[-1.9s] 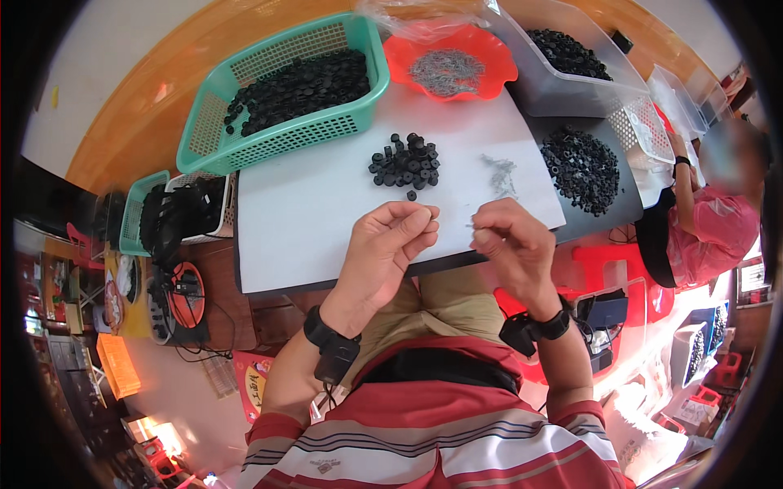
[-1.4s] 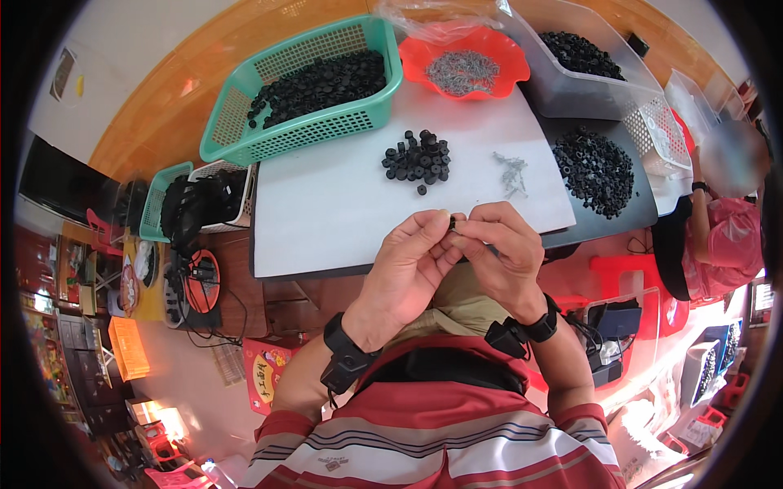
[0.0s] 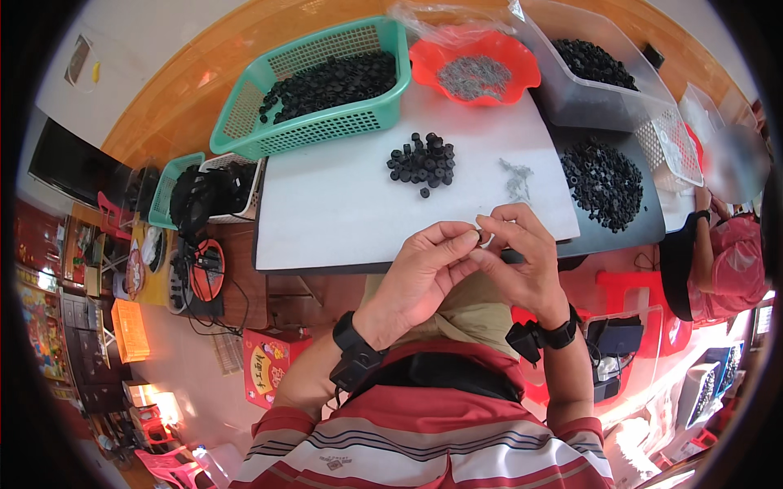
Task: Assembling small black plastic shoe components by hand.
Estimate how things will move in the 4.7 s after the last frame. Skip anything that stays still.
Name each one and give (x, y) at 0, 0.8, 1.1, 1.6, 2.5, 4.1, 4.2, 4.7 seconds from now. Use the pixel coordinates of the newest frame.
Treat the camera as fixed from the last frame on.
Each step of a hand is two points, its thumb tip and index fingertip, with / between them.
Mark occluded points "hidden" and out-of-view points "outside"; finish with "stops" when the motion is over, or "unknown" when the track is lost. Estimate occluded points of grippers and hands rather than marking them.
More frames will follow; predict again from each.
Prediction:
small black plastic cap: (478, 235) (482, 237) (484, 237) (481, 233) (497, 229) (504, 231) (503, 232) (497, 233)
left hand: (465, 233)/(472, 228) (462, 233)/(476, 219) (466, 232)/(478, 222) (464, 224)/(472, 222) (402, 174)/(398, 166) (385, 201)/(386, 189) (386, 205)/(388, 191) (389, 209)/(390, 194)
right hand: (477, 253)/(478, 222) (478, 250)/(481, 220) (479, 248)/(482, 224) (479, 244)/(485, 227) (490, 238)/(501, 221) (500, 240)/(503, 225) (500, 241)/(504, 225) (494, 242)/(498, 227)

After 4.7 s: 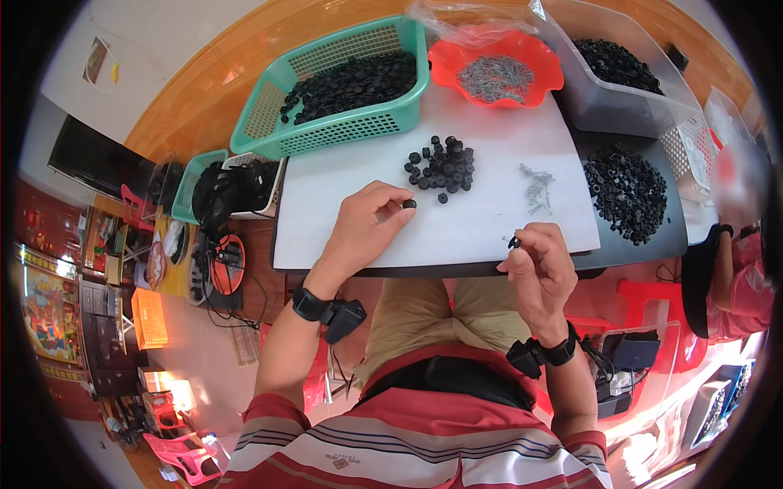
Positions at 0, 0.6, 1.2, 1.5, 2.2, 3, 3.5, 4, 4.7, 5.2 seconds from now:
small black plastic cap: (515, 243) (494, 240) (474, 242) (466, 243) (468, 249) (476, 251) (478, 254) (483, 258) hidden hidden
small black plastic cap: (409, 204) (429, 217) (442, 231) (452, 237) (461, 244) (471, 249) (473, 252) (479, 257) (460, 232) hidden
thin metal pin: (507, 240) (485, 236) (467, 239) hidden hidden hidden hidden hidden hidden hidden
left hand: (408, 213)/(409, 198) (419, 221)/(429, 205) (424, 225)/(441, 217) (433, 232)/(450, 221) (445, 243)/(461, 232) (456, 248)/(468, 242) (459, 252)/(470, 244) (467, 257)/(475, 249) (455, 236)/(457, 229) (344, 108)/(338, 97)
right hand: (511, 252)/(516, 236) (489, 249)/(495, 232) (470, 252)/(477, 233) (464, 254)/(471, 235) (463, 261)/(471, 243) (472, 261)/(481, 242) (477, 262)/(484, 247) (477, 265)/(488, 250) (482, 264)/(493, 241) (489, 259)/(494, 249)

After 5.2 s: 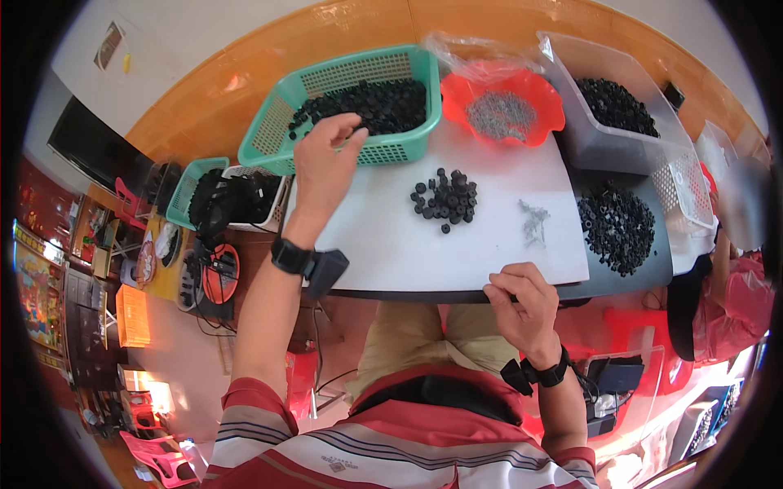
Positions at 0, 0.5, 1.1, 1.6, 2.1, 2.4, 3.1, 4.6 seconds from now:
small black plastic cap: (445, 227) (445, 227) hidden hidden (488, 265) hidden hidden hidden
thin metal pin: hidden hidden hidden hidden (516, 266) (502, 272) (508, 282) hidden
left hand: (359, 133)/(353, 121) (449, 240)/(446, 228) (456, 253)/(459, 247) (468, 265)/(471, 259) (486, 270)/(494, 259) (488, 278)/(498, 268) (499, 291)/(504, 284) (501, 305)/(499, 284)
right hand: (487, 288)/(493, 279) (476, 273)/(479, 262) (554, 257)/(558, 248) (549, 250)/(551, 238) (525, 271)/(534, 261) (508, 278)/(515, 270) (511, 290)/(510, 276) (504, 300)/(510, 294)

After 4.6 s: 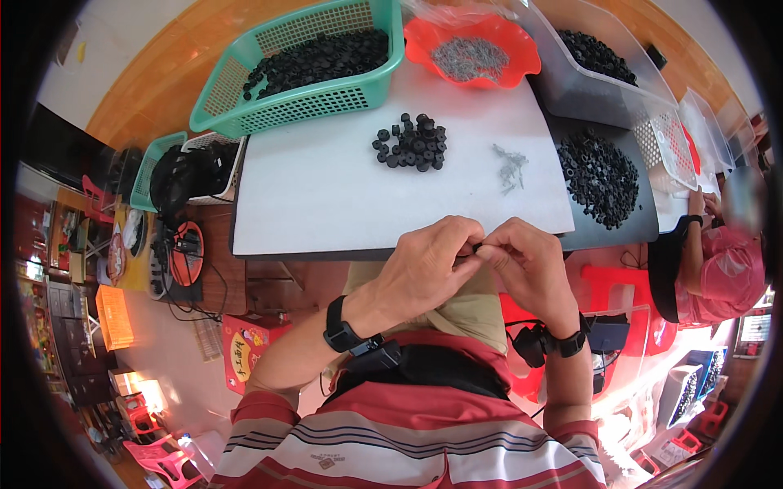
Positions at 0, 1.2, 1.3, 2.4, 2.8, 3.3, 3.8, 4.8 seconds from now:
small black plastic cap: hidden (469, 221) (469, 221) (499, 215) (508, 220) (509, 218) (498, 219) (458, 216)
small black plastic cap: hidden hidden hidden hidden hidden hidden (423, 163) (429, 203)
thin metal pin: hidden hidden hidden (490, 209) (499, 216) (500, 214) (489, 215) (450, 213)
left hand: (479, 259)/(475, 235) (450, 220)/(461, 205) (450, 220)/(461, 205) (434, 157)/(433, 146) (417, 124)/(424, 116) (410, 137)/(414, 127) (413, 170)/(413, 158) (410, 202)/(425, 188)
right hand: (482, 254)/(489, 247) (468, 234)/(474, 213) (468, 234)/(474, 213) (489, 222)/(503, 205) (500, 228)/(511, 211) (502, 226)/(511, 210) (492, 226)/(500, 209) (454, 227)/(464, 206)

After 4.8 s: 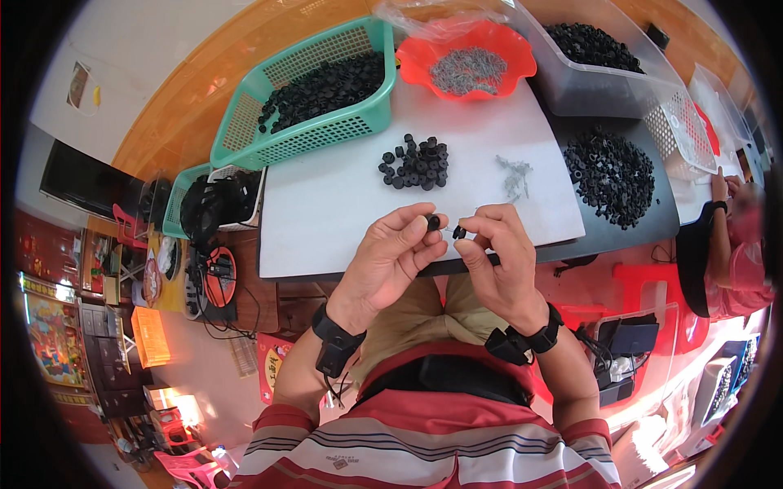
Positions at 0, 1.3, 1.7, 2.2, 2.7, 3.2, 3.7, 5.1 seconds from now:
small black plastic cap: (459, 232) (459, 237) (465, 237) (468, 240) (475, 243) (478, 244) (468, 255) hidden
small black plastic cap: (433, 221) (452, 232) (459, 234) (463, 238) (470, 242) (474, 243) (464, 255) hidden
left hand: (413, 221)/(428, 207) (437, 236)/(450, 224) (444, 238)/(458, 225) (449, 245)/(461, 232) (458, 247)/(469, 233) (461, 251)/(472, 238) (454, 254)/(455, 246) (352, 187)/(342, 169)
right hand: (456, 243)/(463, 222) (455, 248)/(464, 230) (463, 247)/(471, 229) (468, 249)/(474, 231) (471, 251)/(482, 237) (473, 252)/(481, 240) (460, 267)/(463, 244) (525, 223)/(529, 212)

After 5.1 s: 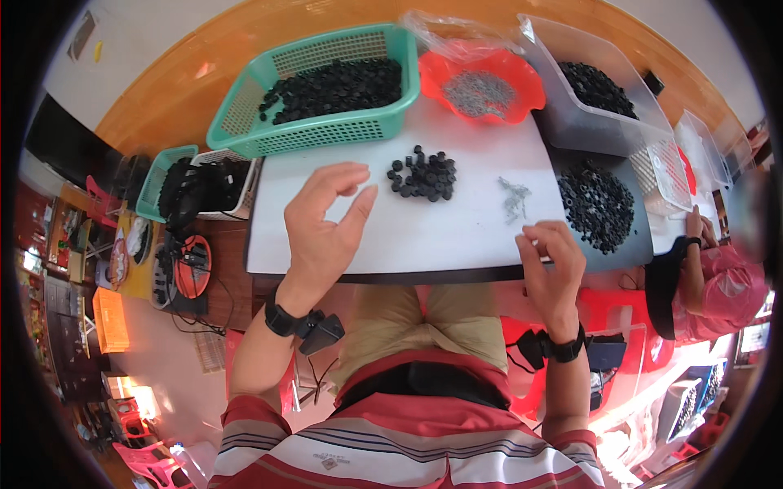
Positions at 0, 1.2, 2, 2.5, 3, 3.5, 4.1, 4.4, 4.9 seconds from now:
small black plastic cap: hidden hidden (395, 166) (397, 163) (396, 165) (393, 172) (399, 181) (412, 212) (439, 249)
thin metal pin: hidden hidden hidden hidden hidden hidden hidden (469, 249) (448, 253)
left hand: (366, 191)/(360, 171) (421, 237)/(422, 221) (399, 204)/(397, 190) (396, 166)/(397, 153) (394, 172)/(394, 164) (389, 176)/(390, 167) (393, 192)/(394, 178) (401, 216)/(407, 203) (427, 250)/(430, 237)
right hand: (521, 241)/(527, 231) (481, 204)/(478, 187) (488, 190)/(479, 179) (500, 243)/(495, 227) (499, 262)/(492, 251) (497, 268)/(493, 258) (492, 261)/(488, 252) (475, 259)/(473, 248) (452, 265)/(450, 256)

